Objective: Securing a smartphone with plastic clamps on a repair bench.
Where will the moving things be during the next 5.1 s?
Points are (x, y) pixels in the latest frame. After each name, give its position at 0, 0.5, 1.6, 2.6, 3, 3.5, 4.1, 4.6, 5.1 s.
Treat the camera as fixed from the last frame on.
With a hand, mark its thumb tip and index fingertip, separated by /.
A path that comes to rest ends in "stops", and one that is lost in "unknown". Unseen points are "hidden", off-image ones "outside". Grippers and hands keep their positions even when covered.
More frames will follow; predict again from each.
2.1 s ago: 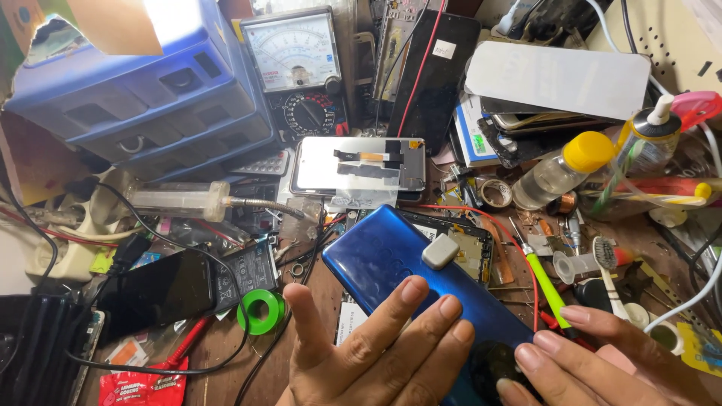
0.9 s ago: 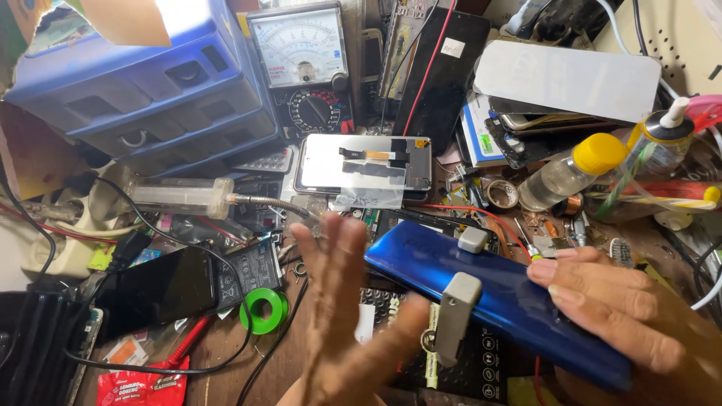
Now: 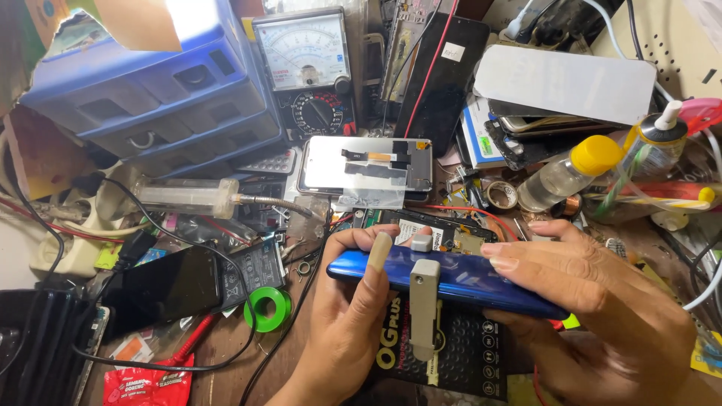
blue smartphone with two plastic clamps: (446, 282) (450, 277) (506, 240) (369, 273) (361, 257) (357, 252) (355, 258) (354, 260) (346, 252)
left hand: (377, 262)/(375, 248) (384, 269)/(376, 251) (348, 312)/(361, 213) (422, 287)/(441, 248) (404, 274)/(429, 238) (389, 266)/(412, 246) (381, 266)/(408, 248) (382, 260)/(400, 244) (366, 249)/(393, 237)
right hand: (500, 304)/(506, 267) (483, 307)/(485, 287) (583, 252)/(580, 235) (454, 291)/(461, 276) (462, 287)/(434, 261) (472, 293)/(442, 289) (442, 297)/(411, 271) (440, 279)/(407, 270) (427, 327)/(419, 328)

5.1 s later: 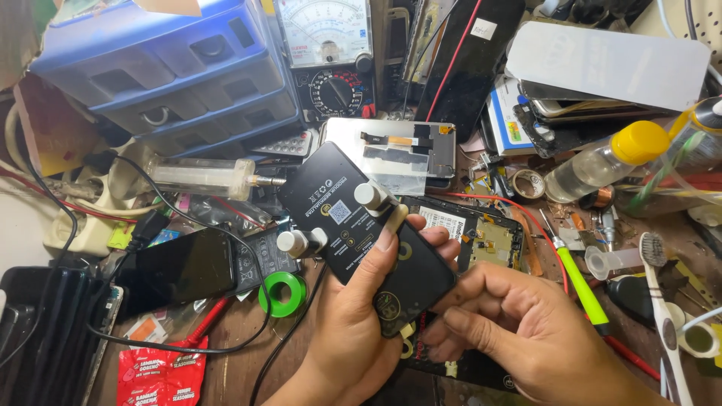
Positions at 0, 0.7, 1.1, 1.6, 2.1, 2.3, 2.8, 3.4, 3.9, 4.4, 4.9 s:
blue smartphone with two plastic clamps: (367, 237) (371, 236) (382, 241) (397, 246) (418, 268) (440, 292) (476, 310) (468, 306) (464, 301) (458, 292) (458, 293)
left hand: (390, 234)/(416, 223) (398, 243)/(425, 228) (414, 251)/(437, 239) (426, 258)/(460, 252) (442, 285)/(482, 282) (479, 314)/(500, 291) (516, 347)/(526, 302) (499, 346)/(513, 322) (490, 346)/(520, 330) (482, 333)/(516, 321) (479, 336)/(509, 319)
right hand: (449, 317)/(439, 317) (469, 293)/(447, 301) (479, 287)/(444, 269) (494, 288)/(457, 282) (526, 285)/(562, 251) (536, 235)/(522, 198) (515, 282)/(494, 198) (512, 280)/(484, 197) (522, 220)/(474, 193) (516, 244)/(468, 188) (502, 249)/(464, 189)

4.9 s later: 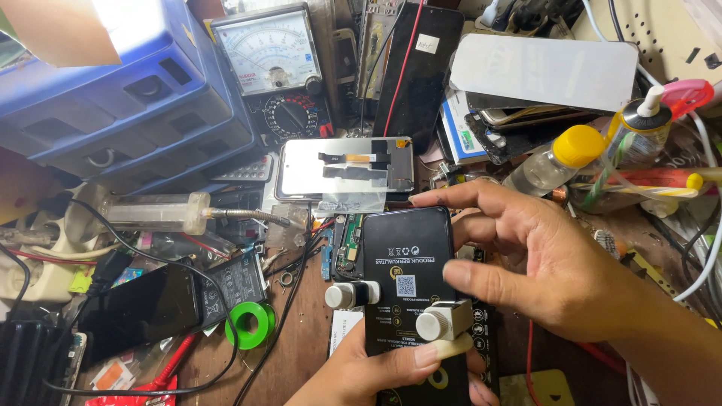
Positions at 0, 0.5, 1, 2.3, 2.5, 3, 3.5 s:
blue smartphone with two plastic clamps: (414, 314) (410, 310) (412, 309) (413, 314) (418, 317) (440, 335) (440, 336)
left hand: (436, 358)/(472, 333) (428, 358)/(466, 321) (429, 356)/(466, 318) (438, 363)/(474, 340) (450, 359)/(466, 327) (472, 371)/(478, 326) (476, 368)/(487, 318)
right hand: (450, 268)/(413, 208) (446, 275)/(408, 207) (444, 256)/(411, 208) (448, 268)/(417, 207) (454, 236)/(426, 210) (480, 186)/(453, 224) (505, 210)/(474, 206)

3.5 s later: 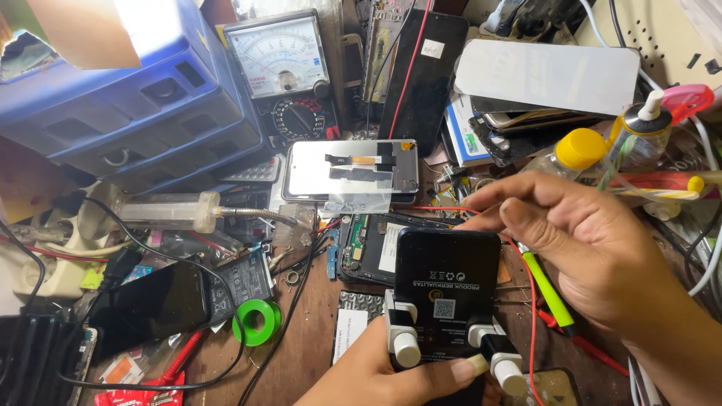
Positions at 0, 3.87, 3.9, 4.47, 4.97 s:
blue smartphone with two plastic clamps: (444, 333) (456, 343) (458, 335) (433, 273) (378, 254)
left hand: (480, 363)/(490, 316) (487, 399)/(526, 332) (485, 391)/(514, 329) (403, 318)/(408, 292) (315, 227)/(314, 204)
right hand: (508, 211)/(478, 207) (446, 280)/(436, 264) (448, 272)/(438, 259) (514, 216)/(499, 219) (479, 258)/(453, 239)

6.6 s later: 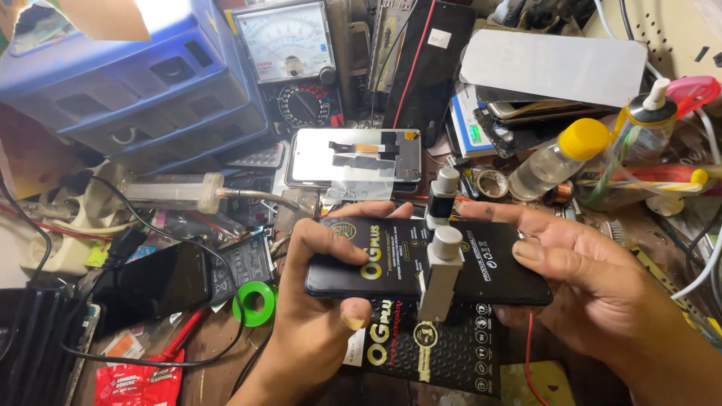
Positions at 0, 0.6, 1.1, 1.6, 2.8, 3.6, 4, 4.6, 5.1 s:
blue smartphone with two plastic clamps: (426, 262) (418, 260) (421, 265) (428, 262) (423, 253) (423, 251) (438, 246) (446, 256) (443, 273)
left hand: (357, 308)/(355, 261) (338, 274)/(342, 247) (341, 272)/(348, 249) (354, 297)/(352, 255) (300, 244)/(331, 240) (296, 242)/(329, 236) (337, 240)/(355, 228) (347, 231)/(377, 220) (369, 237)/(376, 226)
right hand: (521, 251)/(463, 211) (512, 273)/(491, 248) (506, 285)/(500, 255) (513, 259)/(499, 240) (508, 277)/(495, 242) (509, 261)/(497, 242) (502, 269)/(498, 241) (511, 287)/(494, 252) (498, 322)/(480, 284)

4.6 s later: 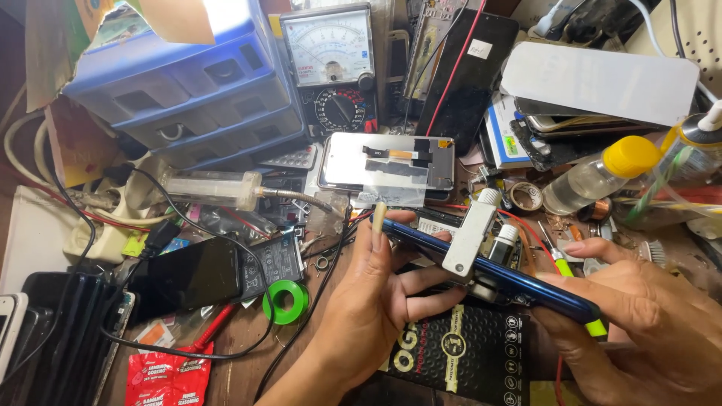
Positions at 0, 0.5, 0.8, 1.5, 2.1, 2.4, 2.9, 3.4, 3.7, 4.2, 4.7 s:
blue smartphone with two plastic clamps: (485, 268) (479, 286) (475, 297) (474, 306) (475, 294) (438, 293) (462, 315) (468, 322) (481, 299) (480, 288) (483, 287)
left hand: (383, 237)/(412, 227) (405, 245)/(410, 234) (421, 269)/(420, 224) (423, 272)/(417, 235) (461, 334)/(475, 234) (468, 333)/(464, 242) (456, 396)/(460, 242) (440, 402)/(469, 259) (421, 369)/(455, 246) (420, 310)/(434, 270) (422, 313)/(434, 275)
right hand: (554, 305)/(537, 268) (537, 340)/(518, 299) (528, 355)/(539, 321) (528, 380)/(532, 325) outside/(540, 320) (526, 367)/(491, 342) (565, 302)/(622, 232) (549, 313)/(552, 292) (563, 339)/(589, 305) (536, 333)/(575, 301) (555, 327)/(536, 301)

